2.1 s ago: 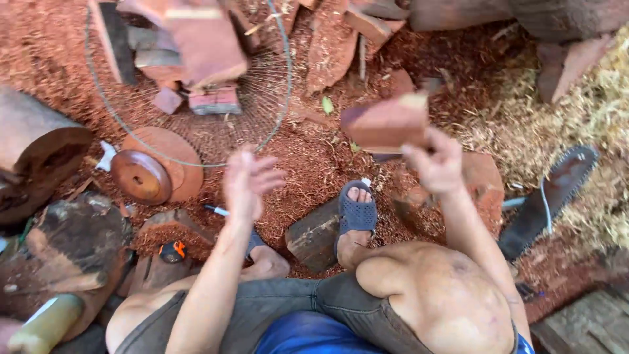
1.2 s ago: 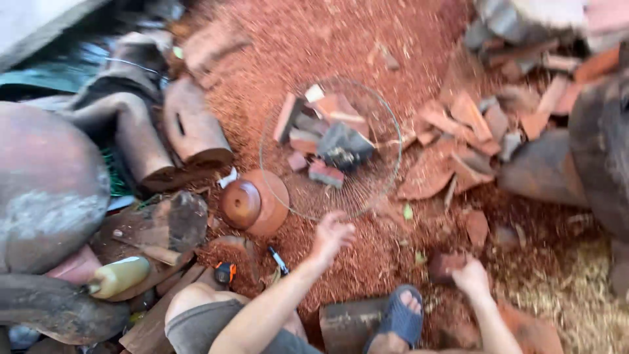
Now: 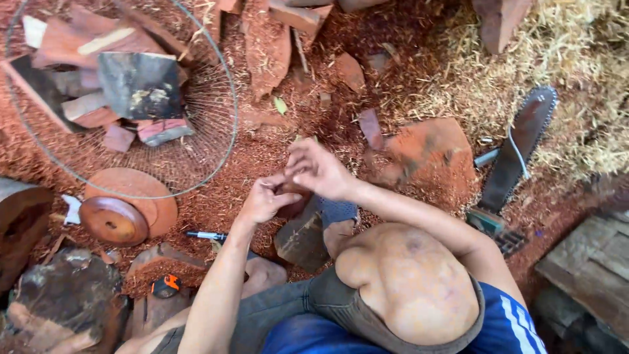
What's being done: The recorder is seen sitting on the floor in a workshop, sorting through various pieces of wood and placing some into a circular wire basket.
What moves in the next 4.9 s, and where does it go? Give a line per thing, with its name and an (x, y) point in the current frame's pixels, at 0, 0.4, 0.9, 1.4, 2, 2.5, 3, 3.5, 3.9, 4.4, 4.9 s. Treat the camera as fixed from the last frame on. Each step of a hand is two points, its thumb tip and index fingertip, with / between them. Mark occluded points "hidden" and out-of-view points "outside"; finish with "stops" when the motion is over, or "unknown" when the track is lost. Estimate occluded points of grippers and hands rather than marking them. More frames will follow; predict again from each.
small reddish wood block: (293, 197) (144, 135) (88, 99) stops
small purplish wood piece: (371, 128) (365, 124) (242, 190) (125, 129) (125, 129) (125, 129) hidden hidden hidden hidden hidden
dark maroon flat plank: (263, 120) (263, 120) (263, 120) (258, 121) (281, 140) (263, 168) (173, 140) (158, 153) stops
angular pink wood chunk with black bark: (501, 22) (501, 22) (501, 22) (501, 22) (501, 22) (501, 22) (501, 22) (501, 22) (501, 22) outside (534, 85)
left hand: (297, 201)/(295, 185) (137, 148)/(134, 134) (239, 171)/(239, 166) (233, 178)/(203, 166) (263, 181)/(254, 176) (241, 173)/(275, 148) (186, 157)/(160, 159) (239, 139)/(208, 131) (301, 99)/(272, 76) (249, 140)/(220, 106) (312, 155)/(297, 126)
right hand: (298, 182)/(289, 152) (366, 134)/(383, 106) (294, 131)/(298, 117) (270, 133)/(278, 106) (307, 161)/(311, 132) (316, 180)/(319, 169) (362, 58)/(351, 51) outside outside (501, 1)/outside (561, 130)/(568, 99)

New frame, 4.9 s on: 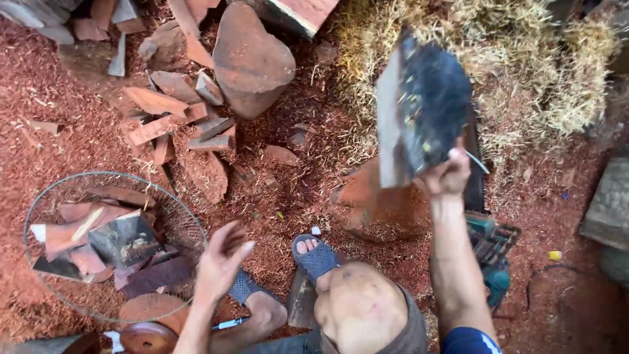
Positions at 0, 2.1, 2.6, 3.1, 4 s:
angular pink wood chunk with black bark: (423, 108) hidden outside stops
rectangular wood block with dark stripe: (303, 13) (303, 13) (303, 13) (303, 13) (319, 10)
left hand: (251, 246)/(236, 222) (265, 190)/(261, 173) (249, 192)/(236, 183) (210, 190)/(197, 173) (157, 297)/(129, 276)

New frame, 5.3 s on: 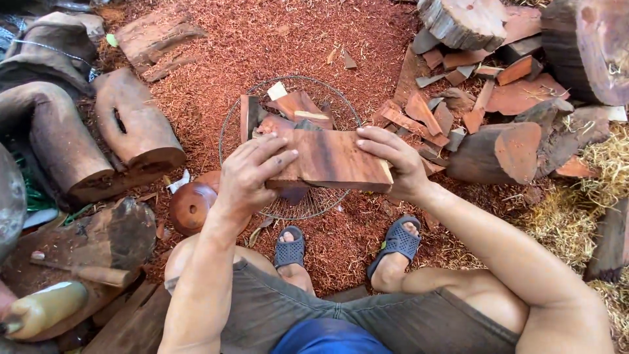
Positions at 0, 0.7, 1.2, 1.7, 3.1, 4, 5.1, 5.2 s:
rectangular wood block with dark stripe: (329, 159) outside hidden hidden hidden hidden hidden hidden
bunch of reddish wood strips: (415, 120) (415, 120) (415, 120) (415, 120) (313, 110) (304, 116) stops
oval wood slab with dark bark: (387, 159) (387, 159) (387, 159) (387, 159) (387, 159) (398, 169) (320, 198) (313, 197)
handful of angular wood offcuts: (422, 152) (422, 152) (422, 152) (422, 152) (422, 152) (425, 176) (402, 166) (370, 158)
long thin grey wood strip: hidden hidden hidden hidden (436, 101) (417, 113) stops
left hand: (278, 181)/(293, 152) outside (259, 214)/(248, 178) (296, 170)/(286, 150) (324, 118)/(303, 101) (391, 185)/(386, 162) (301, 194)/(314, 183) (288, 191)/(295, 177)
right hand: (359, 178)/(359, 142) (379, 138)/(378, 131) (397, 147)/(405, 137) (466, 145)/(483, 123) (411, 116)/(430, 93) (419, 187)/(435, 171) (401, 172)/(404, 146) (367, 171)/(371, 135)

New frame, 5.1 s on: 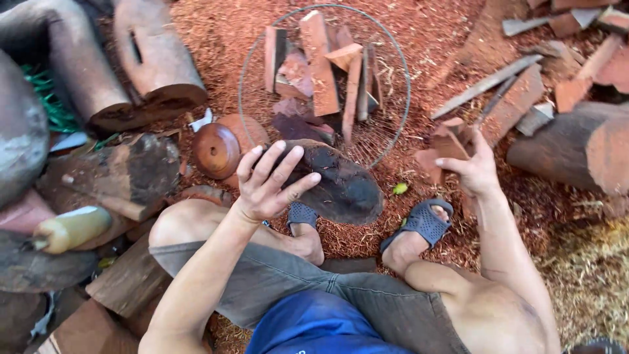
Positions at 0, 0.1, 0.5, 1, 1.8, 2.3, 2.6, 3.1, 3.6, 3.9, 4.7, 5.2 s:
short log with heart-shaped cut end: (575, 148) (575, 148) (575, 148) (575, 148) (575, 148) (575, 148) (575, 148) (575, 148) (575, 148) (575, 148) (575, 148) (542, 197)
oval wood slab with dark bark: (329, 180) (321, 178) (326, 161) (372, 143) (356, 137) (290, 110) (281, 93) stops
handful of angular wood offcuts: (444, 149) (406, 134) hidden hidden hidden (337, 152) (337, 152) (337, 152) (337, 152) (337, 152) hidden hidden
small brown wood chip: (472, 197) (472, 197) (472, 197) (472, 197) (472, 197) (472, 197) (472, 197) (468, 195) (432, 192) (482, 189) (408, 153) (364, 131)
left hand: (302, 178)/(318, 169) (286, 173)/(294, 159) (283, 143)/(287, 122) (333, 167)/(332, 163) (339, 174)/(340, 133) (304, 140)/(315, 119) (347, 203)/(352, 189) (416, 186)/(434, 171) (383, 182)/(394, 170) (387, 185)/(389, 167) (354, 161)/(343, 138) (399, 193)/(402, 169)
right hand: (439, 161)/(453, 126) (394, 155)/(412, 109) (356, 163)/(363, 109) (390, 133)/(391, 118) (370, 147)/(371, 124) (466, 117)/(472, 96) (494, 178)/(496, 169) (464, 198)/(477, 192) (431, 198)/(441, 181) (468, 191)/(493, 168) (571, 96)/outside (545, 215)/(623, 226)

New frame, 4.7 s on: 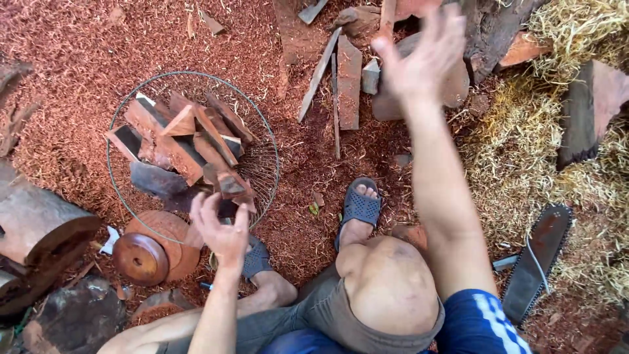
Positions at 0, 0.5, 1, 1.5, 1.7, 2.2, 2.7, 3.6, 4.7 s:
short log with heart-shaped cut end: (423, 81) (424, 131) (399, 164) (414, 173) (420, 185) (447, 170) (382, 164) (616, 182) (616, 182)
small brown wood chip: (299, 160) (252, 166) stops
gnarled grey wood chunk: (496, 31) (496, 31) (496, 31) (496, 31) hidden hidden hidden (480, 27) outside
left hand: (246, 205)/(222, 193) (307, 204)/(292, 185) (328, 211)/(318, 190) (362, 175)/(357, 169) (398, 181)/(376, 155) (423, 162)/(409, 134) (379, 141)/(359, 134) (253, 238)/(237, 210) (269, 242)/(260, 214)
right hand: (372, 51)/(421, 13) (427, 150)/(484, 124) (384, 202)/(413, 159) (419, 209)/(447, 162) (432, 222)/(453, 171) (482, 189)/(479, 165) (443, 173)/(411, 169) (500, 41)/(495, 51) outside

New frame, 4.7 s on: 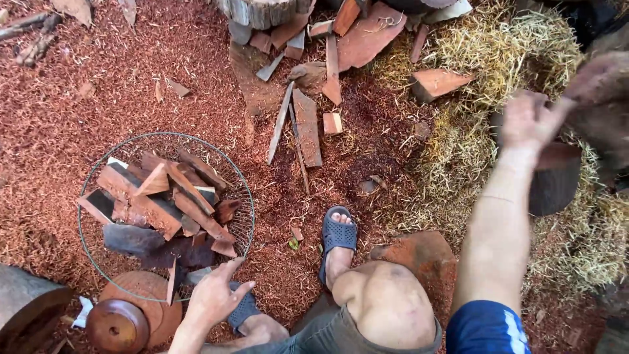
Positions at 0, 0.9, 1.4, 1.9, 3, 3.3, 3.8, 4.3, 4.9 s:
gnarled grey wood chunk: (598, 84) (582, 123) (582, 123) (582, 123) (582, 123) (582, 123) (582, 123) (582, 123) hidden
tapered wood wedge with dark bark: (439, 84) (421, 104) (215, 226) (125, 258) (249, 240) (243, 236) (198, 182) (210, 174) (210, 174)
broad flat red slab with dark back: (369, 37) (369, 37) (369, 37) (369, 37) (369, 37) (369, 37) (369, 37) (369, 37) (377, 50)
left hand: (251, 284)/(239, 257) (255, 269)/(244, 248) (218, 300)/(211, 230) (119, 310)/outside (224, 283)/(235, 270) (241, 274)/(236, 261) (241, 249)/(227, 234) (255, 265)/(242, 247) (257, 266)/(245, 252)
right hand: (563, 103)/(539, 100) (442, 110)/(417, 96) (233, 248)/(208, 201) (131, 263)/(120, 226) (210, 218)/(218, 202) (219, 228)/(230, 188) (220, 217)/(217, 187) (296, 83)/(306, 72) (378, 58)/(376, 58)

